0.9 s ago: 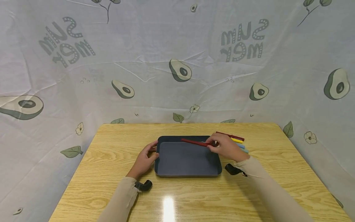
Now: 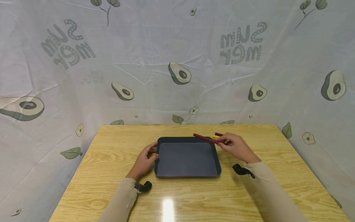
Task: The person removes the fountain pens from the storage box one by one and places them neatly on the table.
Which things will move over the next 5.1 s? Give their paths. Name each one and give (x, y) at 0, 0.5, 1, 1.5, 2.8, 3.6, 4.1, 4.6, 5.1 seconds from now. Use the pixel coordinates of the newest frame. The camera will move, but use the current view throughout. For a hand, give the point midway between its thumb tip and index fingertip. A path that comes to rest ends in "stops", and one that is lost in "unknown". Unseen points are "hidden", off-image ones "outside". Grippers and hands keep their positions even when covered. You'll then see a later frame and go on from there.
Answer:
red fountain pen: (210, 139) (213, 138) (217, 136) (220, 137) (228, 144) stops
right hand: (220, 143) (225, 142) (229, 140) (231, 141) (236, 146) (238, 145) (237, 139) (228, 141) (219, 147)

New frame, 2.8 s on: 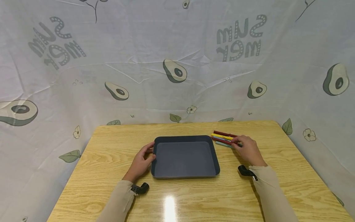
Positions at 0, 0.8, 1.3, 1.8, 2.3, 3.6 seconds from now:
right hand: (235, 144) (237, 143) (236, 137) (226, 139) (218, 145) (216, 147)

